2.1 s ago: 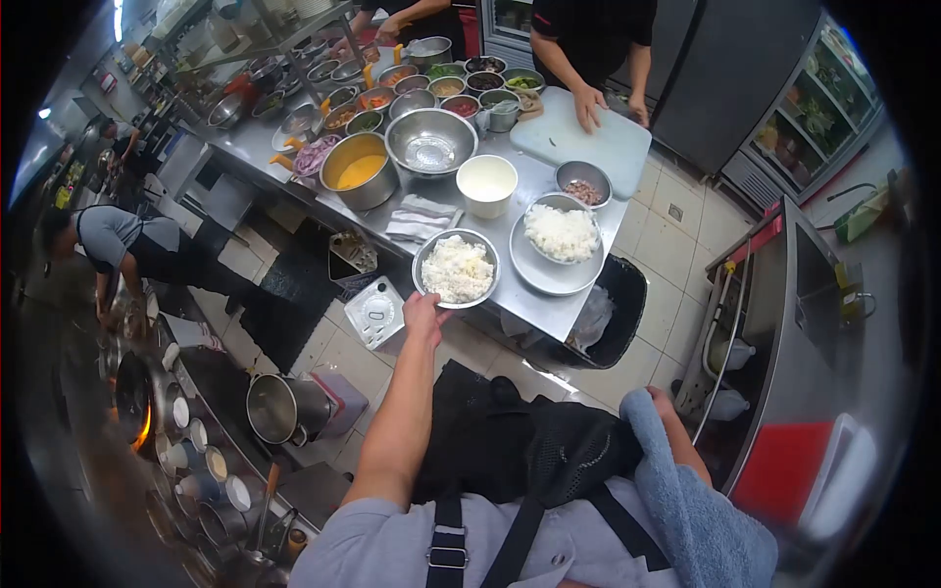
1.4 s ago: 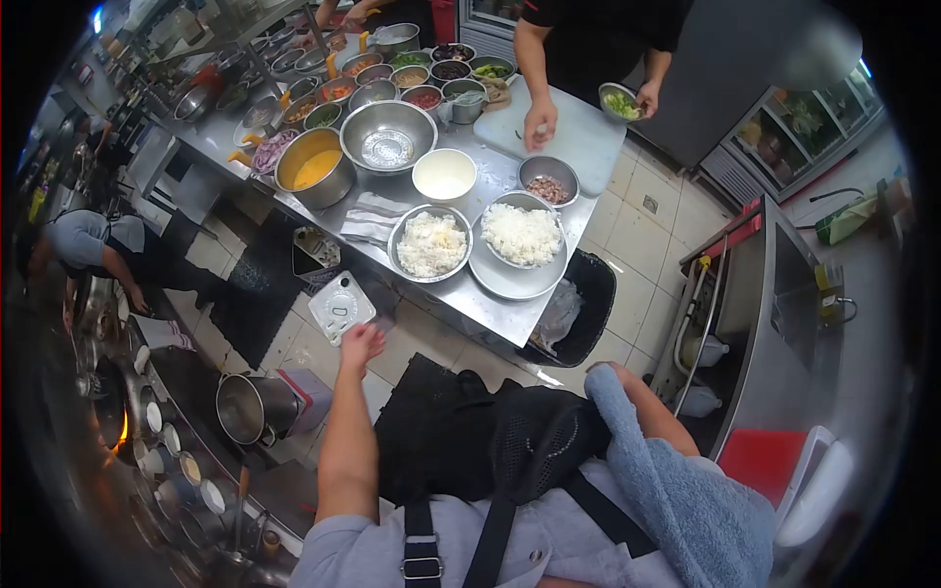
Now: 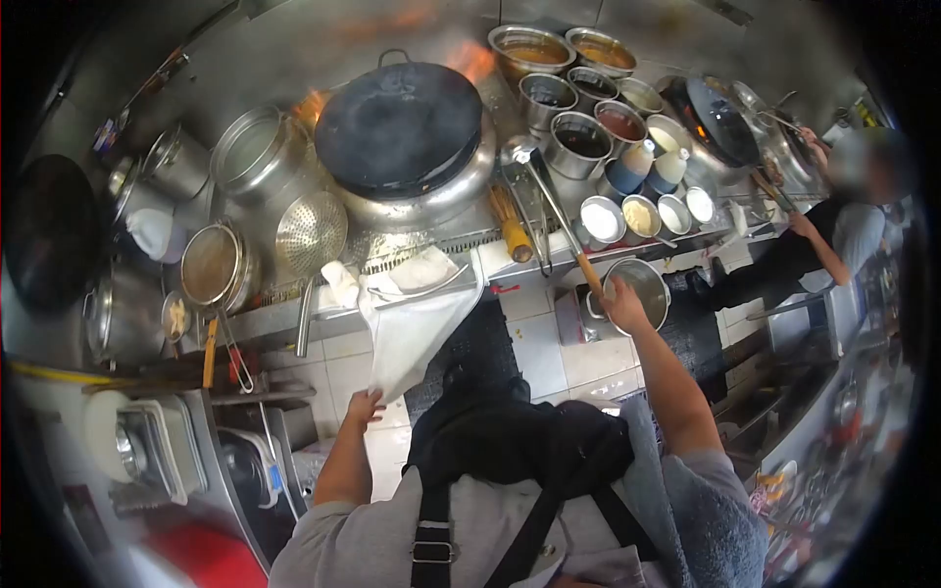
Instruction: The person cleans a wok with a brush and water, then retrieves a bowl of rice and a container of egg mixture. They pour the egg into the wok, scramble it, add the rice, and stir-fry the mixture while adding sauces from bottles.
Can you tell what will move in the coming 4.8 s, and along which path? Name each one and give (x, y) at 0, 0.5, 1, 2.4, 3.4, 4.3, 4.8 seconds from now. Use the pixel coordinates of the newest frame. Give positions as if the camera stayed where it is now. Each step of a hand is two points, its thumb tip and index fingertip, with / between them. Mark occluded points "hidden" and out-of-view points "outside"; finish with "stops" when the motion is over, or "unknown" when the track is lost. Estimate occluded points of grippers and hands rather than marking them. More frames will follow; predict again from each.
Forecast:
long steel ladle with wooden handle: (556, 213) (540, 193) (525, 103) (457, 70) (457, 106) (694, 479) outside
left hand: (383, 386)/(381, 388) (377, 383)/(376, 376) (398, 184)/(400, 174) (289, 285)/(281, 274) (285, 269)/(279, 239) (566, 344)/(586, 348) (690, 530)/(690, 527)
right hand: (600, 296)/(608, 272) (580, 269)/(587, 247) (544, 217)/(557, 193) (512, 110)/(507, 97) (532, 206)/(526, 167) (591, 504)/(608, 487) outside

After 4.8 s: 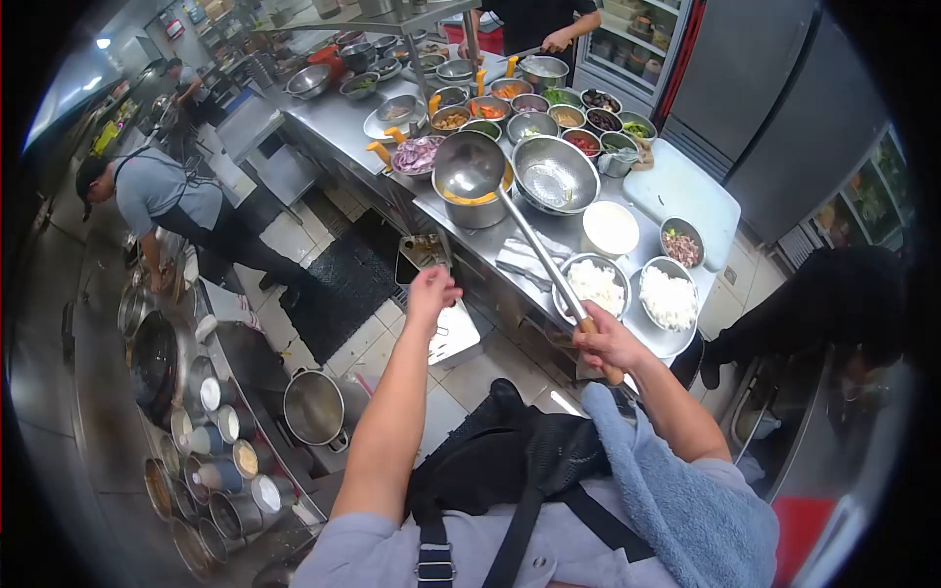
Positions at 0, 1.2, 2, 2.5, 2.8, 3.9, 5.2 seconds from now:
long steel ladle with wooden handle: (529, 240) (525, 217) (527, 235) (526, 239) (523, 236) (530, 220) (438, 188)
steel pot of beaten egg: (473, 191) (410, 181) (423, 171) (423, 161) (426, 153) (406, 184) (411, 169)
left hand: (444, 271)/(445, 267) (375, 181)/(369, 187) (389, 172)/(383, 168) (390, 164)/(383, 157) (389, 160)/(383, 155) (372, 214)/(372, 214) (398, 356)/(404, 366)
right hand: (576, 336)/(568, 315) (568, 275)/(560, 240) (561, 266)/(548, 249) (559, 267)/(547, 252) (557, 265)/(545, 251) (570, 246)/(553, 232) (502, 189)/(477, 183)

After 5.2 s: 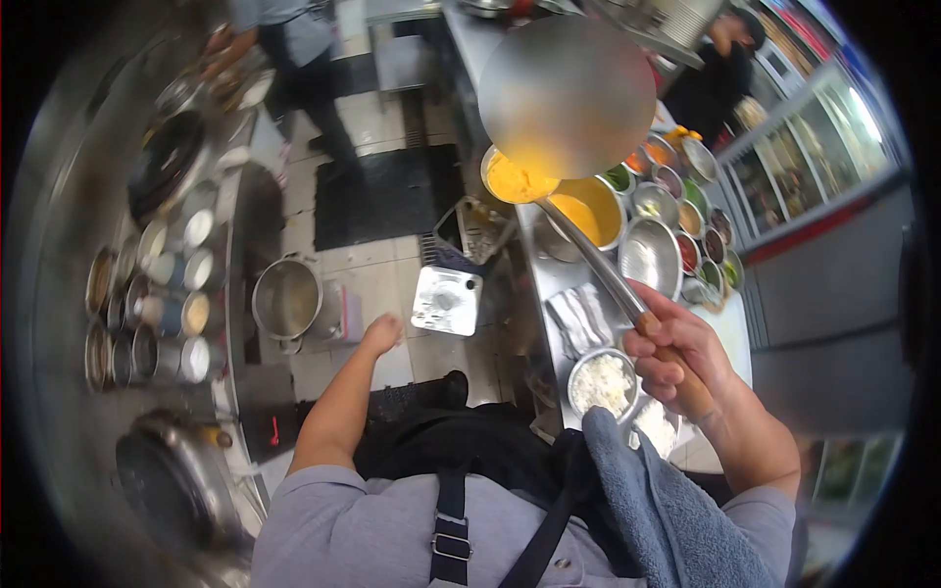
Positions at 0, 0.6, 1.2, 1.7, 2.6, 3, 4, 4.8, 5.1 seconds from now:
long steel ladle with wooden handle: (593, 259) (148, 476) (157, 519) (161, 514) (157, 489) (161, 487) (161, 515) (151, 502) (159, 505)
left hand: (400, 318)/(399, 328) (336, 533)/(346, 534) (358, 572)/(363, 567) (363, 552)/(363, 552) (345, 555)/(339, 552) (229, 570)/(219, 568) unknown
right hand: (654, 328)/(627, 282) (167, 494)/(155, 474) (162, 524)/(157, 516) (172, 508)/(158, 498) (180, 507)/(165, 491) (183, 513)/(166, 490) (166, 520)/(161, 512) (168, 510)/(160, 497) (159, 500)/(156, 491)

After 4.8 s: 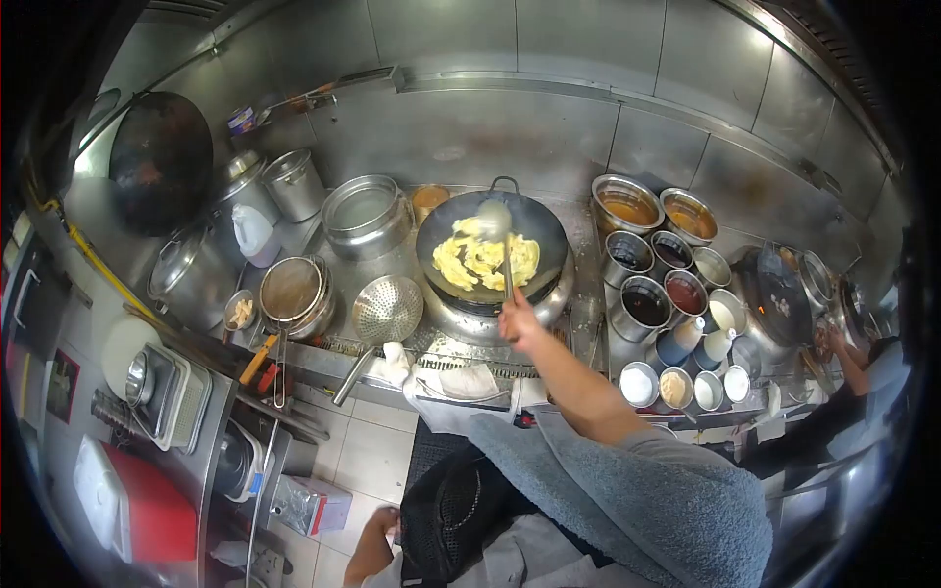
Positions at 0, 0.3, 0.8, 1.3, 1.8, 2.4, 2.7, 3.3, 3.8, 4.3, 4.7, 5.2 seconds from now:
long steel ladle with wooden handle: (507, 265) (506, 281) (498, 274) (526, 295) (538, 295) (514, 260) (518, 275) (530, 302) (530, 302) (530, 302) (530, 302) (517, 283)
metal tongs: (587, 345) (587, 345) (587, 345) (587, 345) hidden hidden hidden (577, 380) (613, 421) (625, 479) hidden hidden
left hand: (401, 508)/(404, 504) (396, 537)/(400, 536) (397, 500)/(397, 493) (393, 507)/(391, 495) (387, 510)/(389, 497) (395, 510)/(399, 499) (396, 504)/(400, 493) (383, 495)/(385, 490) (373, 463)/(379, 458) (380, 481)/(386, 475) (379, 505)/(382, 497) (370, 505)/(374, 503)
right hand: (504, 302)/(515, 287) (525, 306)/(525, 290) (526, 325)/(522, 289) (567, 351)/(555, 316) (526, 331)/(541, 306) (515, 295)/(524, 279) (539, 295)/(536, 286) (570, 416)/(582, 411) (634, 478)/(642, 482) (645, 506)/(652, 506) (604, 545)/(587, 519) (544, 339)/(540, 303)

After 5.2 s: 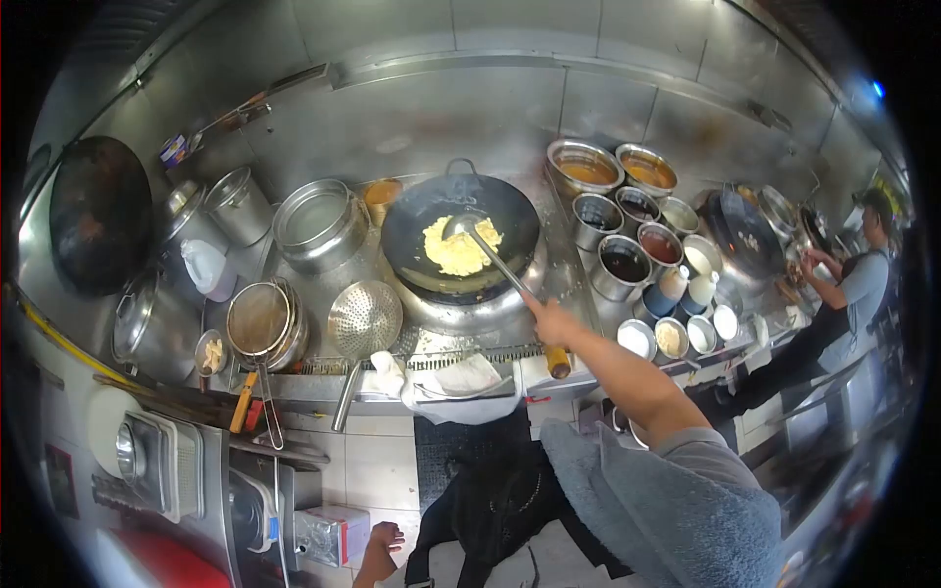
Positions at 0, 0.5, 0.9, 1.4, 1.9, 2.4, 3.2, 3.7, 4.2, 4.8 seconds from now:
long steel ladle with wooden handle: (500, 265) (482, 257) (488, 243) (509, 266) (522, 281) (511, 246) (550, 278) (522, 226) (500, 267) (523, 238)
black wok: (460, 234) (460, 234) (460, 234) (460, 234) (460, 234) (463, 254) (460, 239) stops
small white folded cloth: (387, 373) (387, 373) (387, 373) (389, 372) (339, 361) (449, 333) (450, 301) (389, 380) (377, 377) (379, 380)
left hand: (398, 523)/(402, 520) (376, 455)/(374, 447) (401, 434)/(397, 426) (385, 360)/(370, 360) (360, 346)/(355, 340) (455, 319)/(458, 315) (454, 289)/(460, 291) (379, 365)/(399, 369) (386, 375)/(373, 361) (504, 358)/(502, 321)
right hand: (542, 317)/(531, 281) (505, 295)/(507, 270) (512, 275)/(512, 256) (522, 299)/(524, 272) (588, 333)/(565, 295) (571, 297)/(545, 262) (622, 325)/(602, 288) (547, 274)/(543, 240) (533, 290)/(523, 267) (551, 282)/(546, 256)

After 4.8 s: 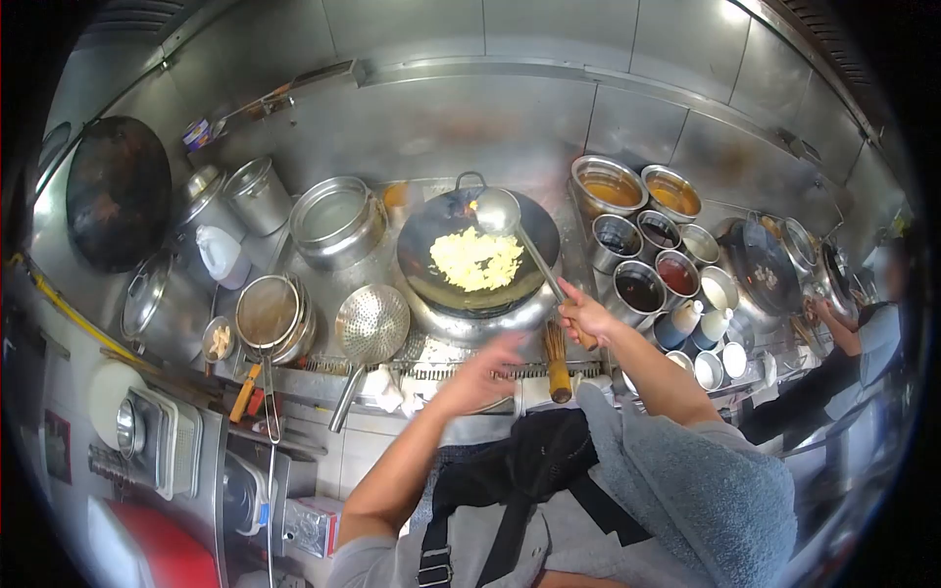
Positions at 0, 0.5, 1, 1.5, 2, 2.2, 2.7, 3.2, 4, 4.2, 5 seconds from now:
long steel ladle with wooden handle: (537, 260) (519, 272) (516, 280) (544, 280) (512, 266) (508, 292) (557, 285) (540, 294) (504, 267) (502, 266) (494, 263)
black wok: (478, 248) (478, 248) (478, 248) (478, 248) (478, 248) (476, 246) (478, 272) (462, 258) (469, 244) stops
left hand: (501, 386)/(502, 349) (503, 377)/(509, 356) (445, 543)/(467, 528) (463, 533)/(500, 516) (476, 329)/(477, 318) (505, 303)/(505, 298) (497, 359)/(481, 361) (481, 333)/(468, 335) (249, 451)/(261, 432) unknown
right hand: (559, 311)/(557, 282) (548, 311)/(540, 281) (546, 326)/(543, 296) (568, 323)/(566, 292) (538, 306)/(534, 273) (563, 341)/(544, 301) (644, 342)/(614, 299) (616, 352)/(589, 310) (528, 317)/(531, 281) unknown

